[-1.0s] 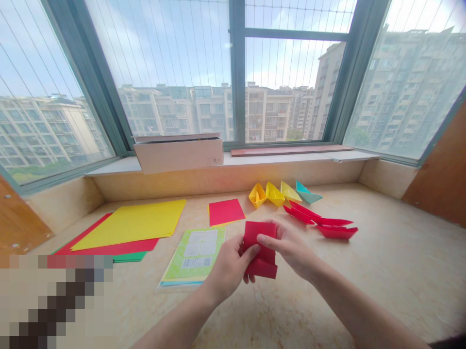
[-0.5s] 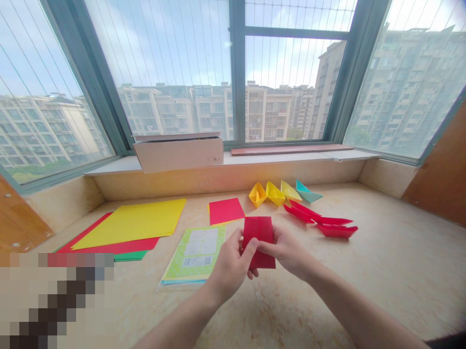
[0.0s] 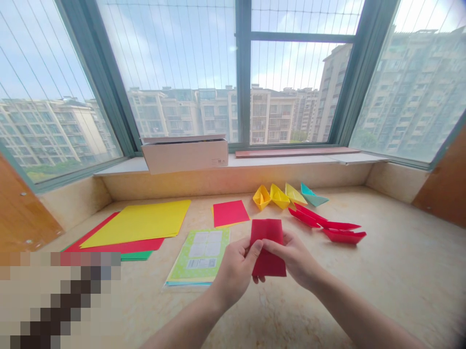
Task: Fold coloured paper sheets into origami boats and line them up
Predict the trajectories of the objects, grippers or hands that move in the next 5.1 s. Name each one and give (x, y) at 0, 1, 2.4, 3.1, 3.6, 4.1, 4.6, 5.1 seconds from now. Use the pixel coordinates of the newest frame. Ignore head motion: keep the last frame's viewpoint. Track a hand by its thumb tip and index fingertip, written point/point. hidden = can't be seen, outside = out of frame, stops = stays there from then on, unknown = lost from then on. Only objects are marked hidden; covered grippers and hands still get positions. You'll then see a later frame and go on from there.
left hand: (265, 240)/(268, 253) (260, 234)/(258, 237) (265, 242)/(258, 236) (257, 240)/(255, 238) (257, 232)/(258, 237) (258, 233)/(261, 242) (259, 234)/(260, 239) (263, 241)/(261, 248)
right hand: (263, 241)/(257, 245) (266, 241)/(252, 238) (270, 241)/(261, 242) (262, 240)/(256, 245) (263, 238)/(261, 227) (267, 239)/(258, 231) (274, 227)/(259, 230) (263, 236)/(261, 243)

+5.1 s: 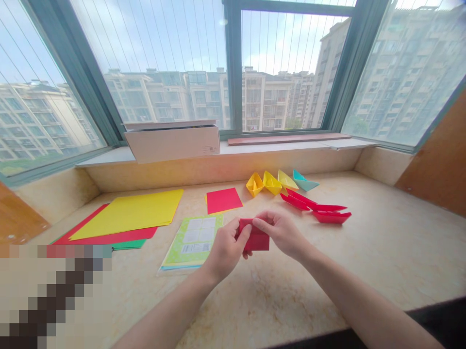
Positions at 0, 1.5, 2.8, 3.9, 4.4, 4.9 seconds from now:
partly folded red origami paper: (256, 235) (252, 226) (251, 227) stops
left hand: (253, 225)/(252, 232) (247, 220)/(247, 219) (252, 223)/(250, 237) (259, 235)/(260, 246) (254, 229)/(256, 248) (259, 236)/(257, 221)
right hand: (253, 220)/(252, 227) (261, 226)/(251, 225) (256, 218)/(252, 231) (255, 226)/(263, 245) (255, 225)/(259, 246) (256, 218)/(261, 242)

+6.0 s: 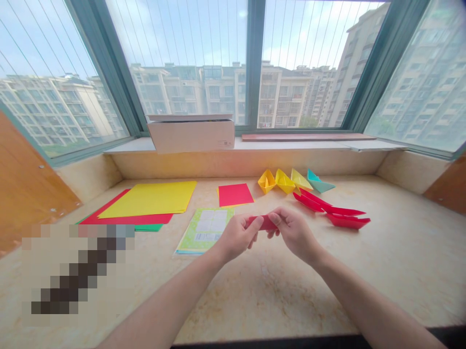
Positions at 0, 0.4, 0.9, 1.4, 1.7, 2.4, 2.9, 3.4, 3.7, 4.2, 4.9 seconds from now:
partly folded red origami paper: (264, 223) (265, 224) (256, 216) (257, 217) (257, 217) (261, 217) (264, 211) (266, 204) (262, 203) (255, 219) (263, 237)
left hand: (265, 217)/(262, 236) (262, 217)/(264, 242) (261, 217)/(260, 223) (263, 217)/(261, 211) (263, 218)/(261, 211) (258, 221)/(254, 212) (254, 218)/(253, 200) (260, 222)/(261, 206) (259, 226)/(257, 206) (255, 221)/(253, 241) (263, 247)/(272, 251)
right hand: (269, 214)/(269, 225) (269, 213)/(269, 225) (264, 218)/(254, 218) (269, 214)/(265, 203) (264, 218)/(261, 206) (274, 208)/(266, 203) (286, 198)/(280, 195) (285, 204)/(280, 191) (271, 227)/(252, 224) (271, 231)/(267, 233) (288, 246)/(276, 254)

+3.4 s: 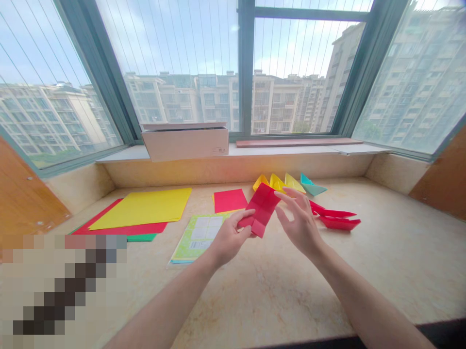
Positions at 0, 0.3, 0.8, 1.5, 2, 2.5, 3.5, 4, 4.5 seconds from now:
partly folded red origami paper: (261, 209) (256, 209) (250, 225) (259, 243) (263, 245) (261, 244) (261, 245) (261, 243) (261, 240)
left hand: (254, 228)/(256, 212) (254, 232)/(252, 212) (251, 227)/(249, 247) (258, 253)/(268, 257) (259, 251)/(267, 251) (258, 250)/(265, 249) (258, 251)/(267, 247) (260, 251)/(266, 253) (257, 252)/(258, 252)
right hand: (279, 209)/(274, 197) (266, 232)/(247, 230) (267, 236)/(263, 239) (283, 251)/(272, 260) (278, 248)/(269, 242) (278, 244)/(270, 238) (278, 244)/(266, 248) (274, 241)/(271, 248) (267, 257)/(270, 249)

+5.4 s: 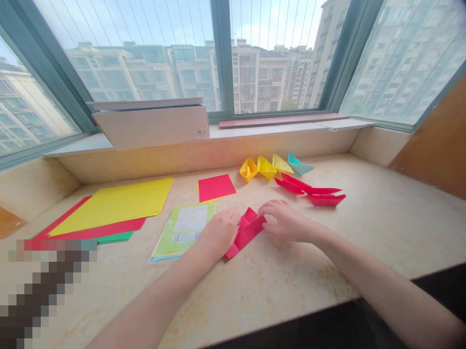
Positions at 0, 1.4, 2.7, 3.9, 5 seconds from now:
partly folded red origami paper: (245, 233) (243, 232) (238, 236) (238, 239) (237, 243)
left hand: (236, 225)/(241, 228) (240, 241)/(240, 244) (242, 245)/(246, 244) (235, 223)/(237, 226) (235, 222)/(234, 226)
right hand: (261, 225)/(258, 225) (258, 240)/(254, 247) (250, 240)/(240, 227) (251, 246)/(237, 231) (265, 246)/(236, 233)

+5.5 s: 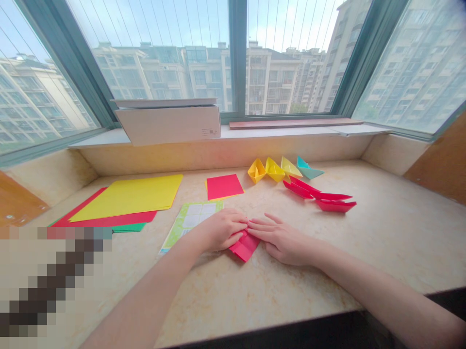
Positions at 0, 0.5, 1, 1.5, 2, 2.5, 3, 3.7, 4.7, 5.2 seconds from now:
partly folded red origami paper: (245, 242) (249, 235) (250, 236) (250, 236) (262, 227) (260, 227) (265, 224) (263, 219) (264, 239) (263, 240)
left hand: (242, 236)/(251, 235) (239, 229)/(246, 230) (239, 229)/(239, 229) (239, 228)/(245, 217) (252, 217)/(248, 206) (255, 210)/(261, 209) (253, 213)/(251, 211) (249, 213)/(249, 214) (261, 223)/(259, 227) (259, 226)/(253, 236)
right hand: (267, 246)/(243, 234) (266, 229)/(260, 228) (267, 227)/(264, 229) (268, 227)/(259, 226) (276, 213)/(267, 211) (282, 215)/(269, 210) (276, 208)/(269, 209) (276, 210)/(270, 210) (266, 217)/(264, 219) (268, 215)/(268, 226)

